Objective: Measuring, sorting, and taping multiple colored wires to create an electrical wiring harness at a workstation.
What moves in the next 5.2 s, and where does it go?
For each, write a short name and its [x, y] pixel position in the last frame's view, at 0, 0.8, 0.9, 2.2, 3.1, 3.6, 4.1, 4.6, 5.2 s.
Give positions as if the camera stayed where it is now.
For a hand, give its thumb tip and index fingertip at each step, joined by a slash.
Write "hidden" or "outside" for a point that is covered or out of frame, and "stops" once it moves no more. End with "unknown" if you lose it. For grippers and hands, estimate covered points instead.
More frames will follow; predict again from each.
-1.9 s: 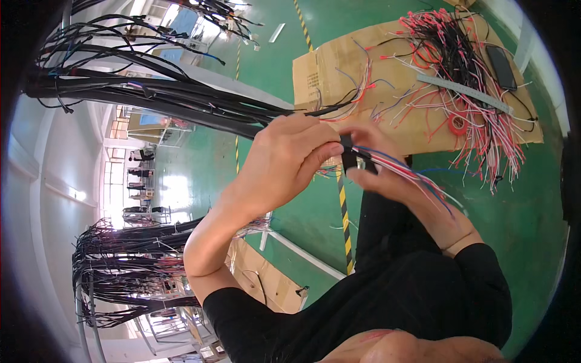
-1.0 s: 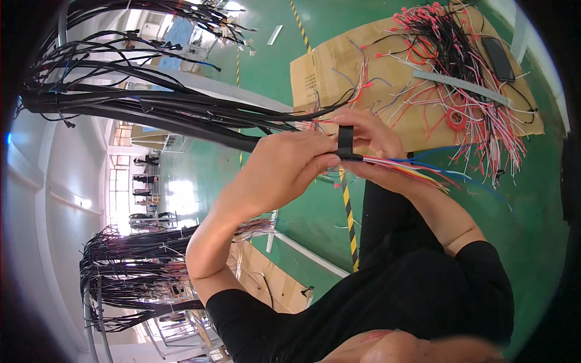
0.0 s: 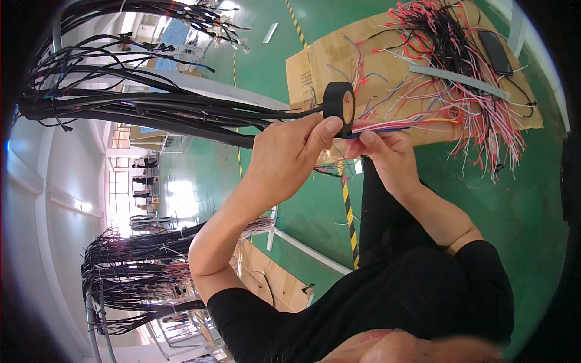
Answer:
black tape roll: [339, 108] [351, 148] [350, 152] [345, 132] [347, 168] [356, 130] [338, 121] [356, 131] [364, 190]
black-sleeved harness with colored wires: [354, 132] [359, 130] [360, 130] [357, 150] [354, 141] [377, 134] [348, 147] [360, 162] [371, 197]
steel ruler: [461, 79] [461, 79] [461, 79] [461, 79] [461, 79] [461, 79] [459, 79] [461, 77] [410, 175]
left hand: [336, 119]/[319, 143] [339, 136]/[336, 125] [338, 135]/[335, 124] [341, 152]/[329, 158] [339, 144]/[333, 138] [334, 147]/[332, 133] [345, 134]/[315, 158] [359, 151]/[329, 158] [360, 194]/[341, 184]
right hand: [363, 136]/[349, 126] [348, 154]/[337, 124] [349, 155]/[337, 130] [347, 159]/[343, 115] [348, 173]/[336, 150] [379, 157]/[345, 143] [455, 72]/[453, 60] [467, 78]/[465, 68] [384, 201]/[375, 195]

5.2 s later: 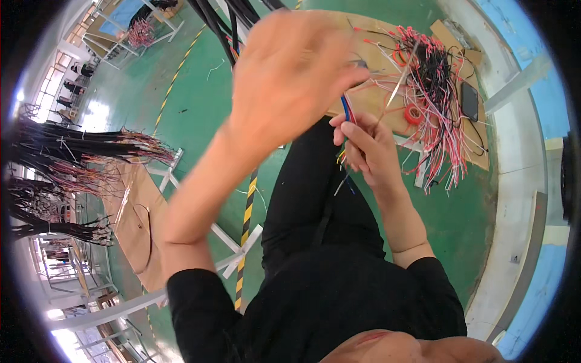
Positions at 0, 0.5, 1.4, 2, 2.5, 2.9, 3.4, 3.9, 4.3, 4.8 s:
black tape roll: [358, 73] [330, 89] stops
black-sleeved harness with colored wires: [345, 102] [328, 102] [331, 101] [335, 107] [342, 150] [346, 162] [341, 153] [325, 99] [318, 111] [325, 114]
steel ruler: [390, 100] [404, 146] [371, 159] [372, 158] [361, 171] [368, 185] [365, 186] [358, 152] [390, 153] [354, 142]
left hand: [356, 71]/[341, 51] [327, 108]/[344, 114] [334, 116]/[348, 106] [341, 118]/[356, 113] [337, 109]/[352, 110] [334, 108]/[346, 101] [331, 114]/[343, 102] [333, 110]/[346, 113] [323, 125]/[334, 115] [329, 132]/[341, 119]
right hand: [346, 126]/[333, 121] [374, 178]/[378, 151] [373, 189]/[374, 164] [378, 186]/[381, 161] [346, 174]/[337, 168] [353, 193]/[340, 195] [352, 199]/[340, 201] [355, 181]/[340, 172] [379, 172]/[386, 147] [357, 164]/[367, 134]

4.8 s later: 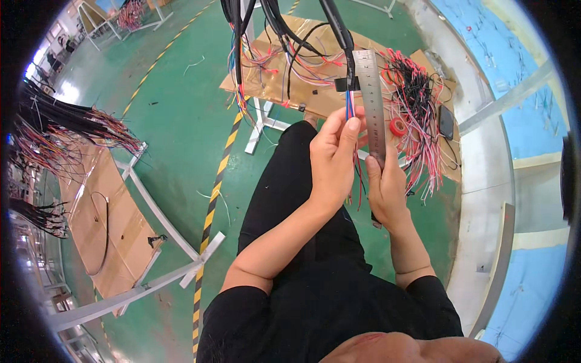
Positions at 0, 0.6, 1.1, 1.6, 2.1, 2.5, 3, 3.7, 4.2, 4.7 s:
black tape roll: [346, 84] [346, 84] [346, 84] [309, 90] [273, 98] [324, 100] [368, 106] hidden hidden [379, 105]
black-sleeved harness with colored wires: [350, 102] [362, 103] [302, 84] [278, 66] [266, 75] [237, 58] [250, 89] [290, 84] [292, 79] [229, 103]
steel ruler: [374, 132] [379, 130] [418, 90] [414, 117] stops
left hand: [354, 118]/[362, 110] [366, 123]/[374, 114] [320, 89]/[312, 85] [280, 81]/[270, 76] [270, 79]/[256, 90] [242, 62]/[231, 78] [255, 100]/[254, 89] [286, 116]/[284, 108] [283, 126]/[285, 124] [304, 183]/[312, 182]
right hand: [368, 157]/[378, 130] [368, 155]/[377, 130] [419, 112]/[426, 99] [287, 70]/[274, 74] [275, 93]/[272, 92] [323, 118]/[322, 105] [307, 87]/[303, 73] [287, 81]/[278, 84] [289, 80]/[281, 82] [384, 113]/[383, 108]

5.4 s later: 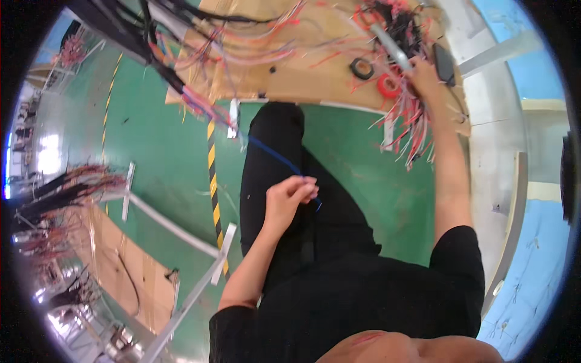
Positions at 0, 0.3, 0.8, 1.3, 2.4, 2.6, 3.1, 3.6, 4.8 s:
black-sleeved harness with colored wires: [192, 98] [205, 65] [211, 86] [228, 64] [183, 90] [177, 93] [172, 98] [177, 90] [185, 82]
steel ruler: [399, 57] [427, 74] [338, 156] [331, 171] [219, 161] [220, 166] [224, 164] [219, 165] [207, 163]
left hand: [308, 184]/[312, 180] [306, 180]/[309, 173] [317, 177]/[313, 168] [318, 181]/[317, 174] [178, 204]/[171, 202] [171, 203]/[168, 201] [158, 206]/[158, 195] [157, 200]/[156, 190] [205, 177]/[197, 183]
right hand: [407, 70]/[410, 64] [410, 83]/[414, 74] [328, 186]/[331, 184] [332, 196]/[332, 195] [251, 175]/[255, 176] [258, 174]/[258, 175] [265, 170]/[272, 175] [259, 171]/[256, 175] [243, 171]/[244, 177]

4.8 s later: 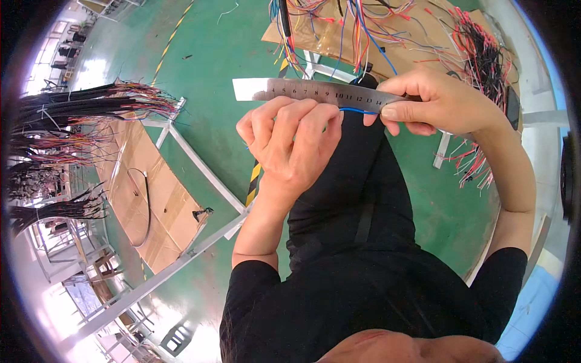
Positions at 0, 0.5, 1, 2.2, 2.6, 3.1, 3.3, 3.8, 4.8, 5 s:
black-sleeved harness with colored wires: [359, 14] [339, 4] [319, 5] [320, 4] [318, 7] [317, 7] [313, 7] [305, 8] [320, 14] [329, 16]
steel ruler: [345, 95] [501, 73] [491, 109] stops
red tape roll: [470, 105] [470, 105] [471, 104] [327, 139] [325, 140] [324, 136] [326, 140] [323, 140] [317, 134] [320, 138]
left hand: [326, 111]/[329, 110] [301, 118]/[296, 116] [287, 115]/[283, 117] [310, 138]/[303, 137] [313, 144]/[309, 141] [321, 146]/[314, 143] [321, 145]/[315, 143] [314, 143]/[308, 140] [315, 139]/[314, 144] [320, 136]/[319, 141]
right hand: [386, 117]/[374, 125] [491, 78]/[484, 60] [475, 111]/[479, 104] [338, 161]/[332, 128] [337, 165]/[316, 114] [334, 153]/[319, 122] [330, 137]/[320, 127] [325, 137]/[316, 124] [325, 134]/[309, 112] [326, 116]/[324, 88]

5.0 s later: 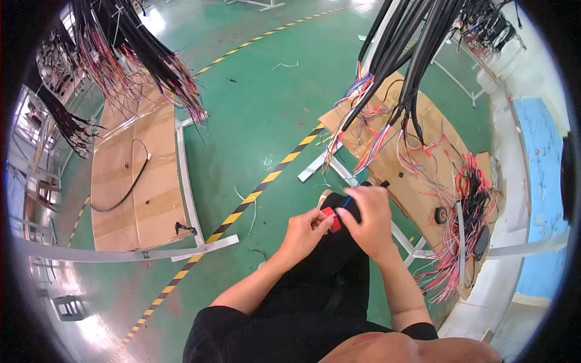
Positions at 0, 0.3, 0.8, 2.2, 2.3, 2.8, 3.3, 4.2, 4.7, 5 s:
black-sleeved harness with colored wires: [384, 133] [374, 138] [394, 152] [388, 135] [388, 135] [356, 104] [374, 128] [418, 168] [426, 192] [435, 191]
red tape roll: [330, 220] hidden hidden hidden hidden hidden [424, 200] stops
left hand: [330, 218]/[326, 221] [332, 212]/[332, 216] [324, 215]/[326, 220] [348, 227]/[344, 224] [347, 225]/[343, 222] [320, 180]/[318, 184] [342, 217]/[343, 208] [410, 179]/[412, 165] [410, 202]/[407, 199] [419, 197]/[420, 192]
right hand: [349, 206]/[358, 186] [327, 197]/[333, 197] [318, 206]/[322, 201] [345, 233]/[347, 227] [344, 231]/[347, 227] [382, 214]/[388, 205] [370, 206]/[370, 192] [407, 225]/[400, 215] [420, 233]/[414, 222] [418, 241]/[411, 230]

